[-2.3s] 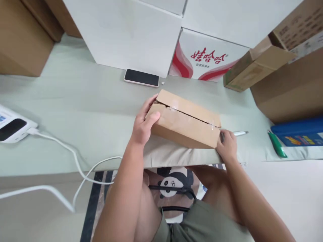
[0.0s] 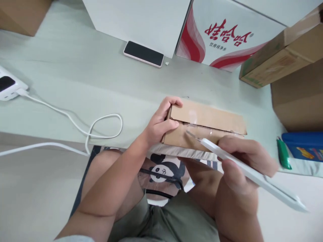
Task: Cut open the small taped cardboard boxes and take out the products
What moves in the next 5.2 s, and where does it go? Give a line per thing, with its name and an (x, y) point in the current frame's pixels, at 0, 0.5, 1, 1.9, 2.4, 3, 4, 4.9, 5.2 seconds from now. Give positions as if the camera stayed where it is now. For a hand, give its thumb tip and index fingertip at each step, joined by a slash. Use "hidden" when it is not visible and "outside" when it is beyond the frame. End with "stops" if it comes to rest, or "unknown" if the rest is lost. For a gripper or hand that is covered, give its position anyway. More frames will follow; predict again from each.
small plain cardboard box: (204, 126) (208, 126) (208, 126) (207, 126) (206, 127) (207, 127) (208, 128) (214, 137) (215, 140)
white utility knife: (247, 171) (241, 163) (235, 159) (252, 167) (243, 162) (236, 159) hidden (226, 119) (226, 119)
yellow product box: hidden hidden hidden hidden hidden hidden (210, 123) (222, 139) (229, 145)
left hand: (177, 125)/(181, 108) (181, 124)/(180, 107) (182, 124)/(179, 107) (180, 124)/(179, 107) (179, 124)/(179, 107) (179, 125)/(179, 107) (177, 115)/(172, 112) (154, 105)/(159, 124) (159, 122)/(169, 135)
right hand: (218, 157)/(215, 152) (220, 151)/(218, 149) (215, 146)/(213, 145) (234, 154)/(225, 151) (225, 149)/(221, 147) (218, 146)/(217, 146) unknown

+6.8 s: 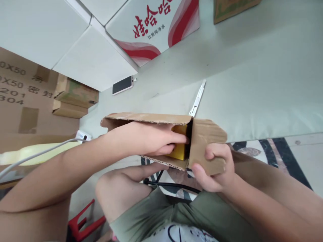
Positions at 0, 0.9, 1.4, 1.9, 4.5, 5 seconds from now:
small plain cardboard box: (161, 140) (156, 133) (159, 134) (157, 129) (124, 68) (124, 68)
yellow product box: (177, 143) (152, 142) (155, 136) (158, 132) (136, 177) (164, 112)
left hand: (172, 142)/(173, 141) (107, 133)/(121, 132) unknown
right hand: (196, 161)/(207, 162) (188, 158)/(198, 160) (194, 159)/(203, 160) (193, 152)/(200, 153) unknown

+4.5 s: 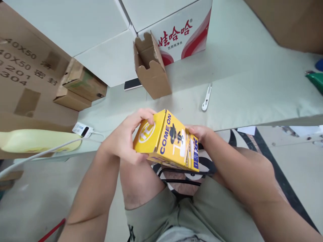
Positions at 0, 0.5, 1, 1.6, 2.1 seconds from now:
yellow product box: (168, 140) (192, 91) outside (241, 67) (223, 49)
left hand: (150, 154)/(151, 126) (189, 107)/(173, 72) outside (187, 120)/(187, 123) (183, 127)/(187, 128)

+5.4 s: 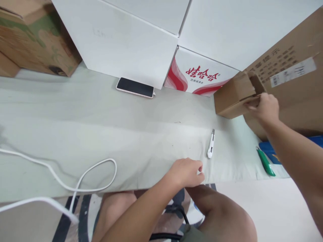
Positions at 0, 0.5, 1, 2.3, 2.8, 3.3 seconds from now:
small plain cardboard box: (238, 95) (236, 88) (231, 88) stops
cardboard box with green and red print: (39, 37) (39, 37) (39, 37) (28, 37) (143, 125) (185, 128)
left hand: (200, 175)/(200, 174) (198, 172)/(198, 173) (198, 175)/(198, 174) (149, 159)/(152, 158) (56, 130)/(45, 111) (144, 127)/(143, 103)
right hand: (242, 104)/(254, 101) (214, 98)/(214, 96) (211, 106)/(209, 107) (23, 52)/outside (158, 150)/(155, 122) (223, 146)/(223, 120)

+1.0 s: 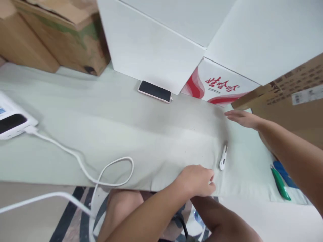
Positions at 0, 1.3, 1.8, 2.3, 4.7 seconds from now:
cardboard box with green and red print: (68, 34) (86, 41) (169, 127) (201, 134) (212, 171)
left hand: (212, 185)/(210, 183) (168, 162)/(170, 161) (103, 126)/(94, 108) (171, 130)/(170, 108) (217, 181)/(203, 153)
right hand: (227, 116)/(224, 116) (74, 53)/(54, 32) (182, 155)/(180, 127) (244, 159)/(243, 133) unknown

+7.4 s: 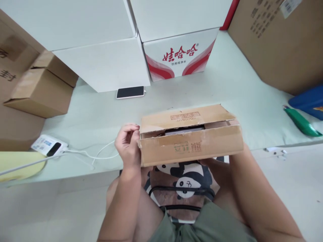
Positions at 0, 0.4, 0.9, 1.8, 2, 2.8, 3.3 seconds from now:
cardboard box with green and red print: (191, 136) (192, 139) (194, 148) (192, 138) (189, 133) (186, 134) (191, 141)
left hand: (139, 129)/(137, 131) (149, 136)/(151, 136) (142, 148)/(166, 148) (154, 141)/(163, 135) (155, 137)/(163, 129) (145, 137)/(137, 144) (149, 152)/(136, 141)

